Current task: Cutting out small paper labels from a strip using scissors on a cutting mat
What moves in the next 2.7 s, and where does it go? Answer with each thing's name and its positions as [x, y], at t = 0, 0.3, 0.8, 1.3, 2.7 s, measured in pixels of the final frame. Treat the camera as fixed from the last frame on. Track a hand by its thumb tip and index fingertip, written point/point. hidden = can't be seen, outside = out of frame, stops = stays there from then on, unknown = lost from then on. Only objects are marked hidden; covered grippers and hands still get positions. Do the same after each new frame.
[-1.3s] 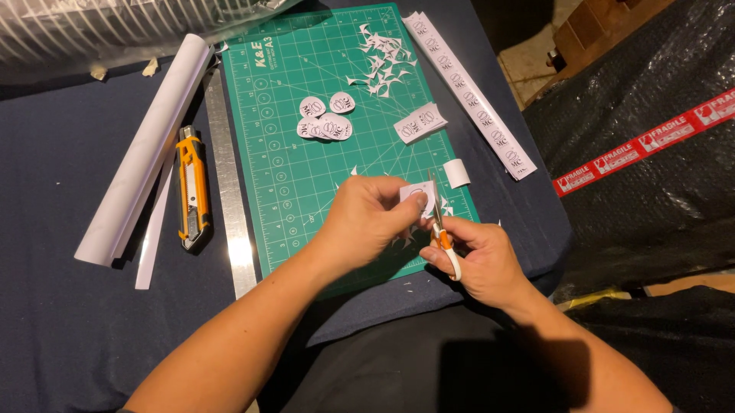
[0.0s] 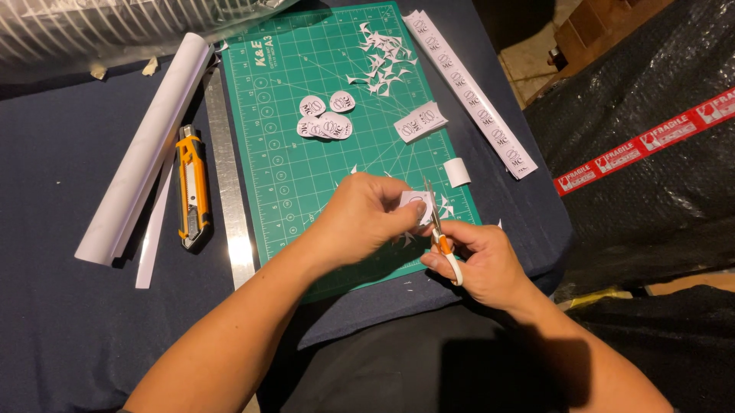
left hand: [422, 209]/[425, 223] [421, 211]/[422, 225] [420, 209]/[417, 223] [418, 211]/[419, 223] [422, 195]/[429, 197]

